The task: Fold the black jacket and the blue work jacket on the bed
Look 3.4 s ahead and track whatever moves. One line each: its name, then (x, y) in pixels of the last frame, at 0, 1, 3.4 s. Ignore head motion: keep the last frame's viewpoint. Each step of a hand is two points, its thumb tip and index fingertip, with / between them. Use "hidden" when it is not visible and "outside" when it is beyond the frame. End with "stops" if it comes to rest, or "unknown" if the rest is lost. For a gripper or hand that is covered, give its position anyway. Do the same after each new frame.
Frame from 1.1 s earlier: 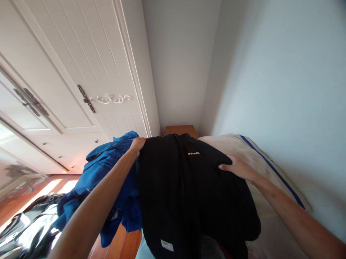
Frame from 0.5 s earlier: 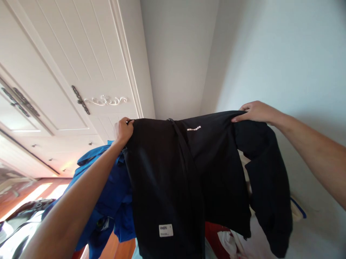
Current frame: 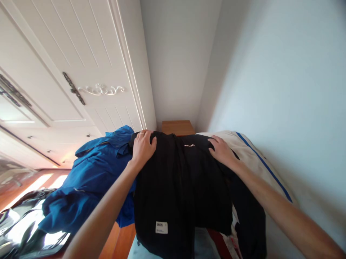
left hand: (155, 138)/(154, 132) (170, 181)/(167, 170) (134, 135)/(129, 128)
right hand: (210, 148)/(208, 140) (178, 201)/(181, 194) (237, 193)/(246, 199)

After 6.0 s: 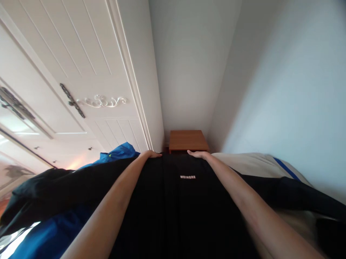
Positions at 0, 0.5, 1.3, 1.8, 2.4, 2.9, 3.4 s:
black hooded jacket: (173, 212) (172, 213) (173, 218) (174, 219) (170, 243) (169, 255) outside
right hand: (187, 151)/(192, 158) (187, 147)/(186, 142) (197, 136)/(194, 130) (199, 128)/(197, 123) (184, 121)/(184, 106) (191, 123)/(195, 117) (181, 114)/(174, 108)

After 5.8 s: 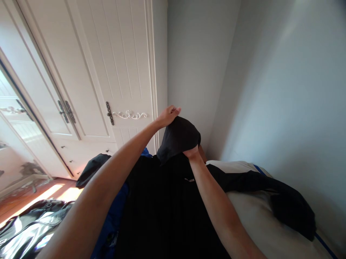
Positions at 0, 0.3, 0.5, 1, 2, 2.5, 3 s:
black hooded jacket: (173, 205) (174, 205) (175, 206) (176, 207) (176, 201) (176, 200) (176, 198)
left hand: (179, 110)/(178, 114) (180, 137)/(178, 123) (174, 129)/(171, 121) (170, 115)/(176, 115) (174, 130)/(171, 126) (168, 118)/(165, 123) (174, 130)/(172, 131)

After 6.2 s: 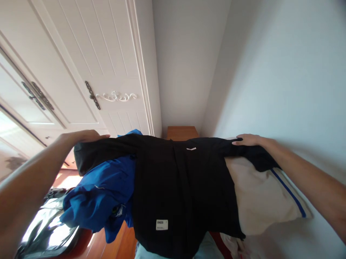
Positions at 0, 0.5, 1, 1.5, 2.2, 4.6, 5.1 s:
black hooded jacket: (181, 187) (181, 188) (182, 190) (183, 191) (185, 188) (180, 182) (183, 180)
left hand: (109, 134)/(99, 141) (175, 155)/(170, 147) (168, 152)/(162, 145) (162, 148)/(151, 146) (189, 166)/(184, 155) (188, 174)/(188, 165) (188, 175)/(187, 165)

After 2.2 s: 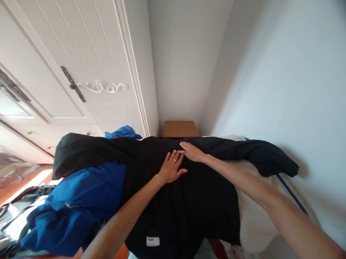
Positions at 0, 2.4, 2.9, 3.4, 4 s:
black hooded jacket: (181, 189) (176, 185) (178, 187) (175, 186) (174, 184)
left hand: (185, 170)/(180, 156) (184, 178)/(184, 167) stops
right hand: (180, 153)/(179, 146) (250, 138)/(250, 137) (268, 113)/(285, 105) (250, 133)/(251, 129) (235, 144)/(235, 140)

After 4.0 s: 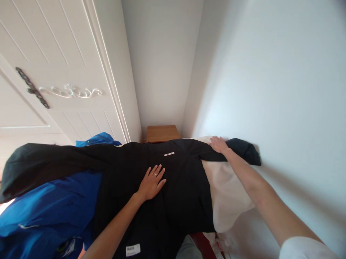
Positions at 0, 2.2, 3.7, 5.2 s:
black hooded jacket: (157, 189) (159, 195) (164, 195) (156, 199)
left hand: (165, 181)/(165, 170) (166, 181)/(165, 170) outside/(9, 142) (36, 168)/(17, 164)
right hand: (209, 143)/(209, 140) (228, 141)/(225, 139) (107, 172)/(97, 166) (62, 133)/(73, 133)

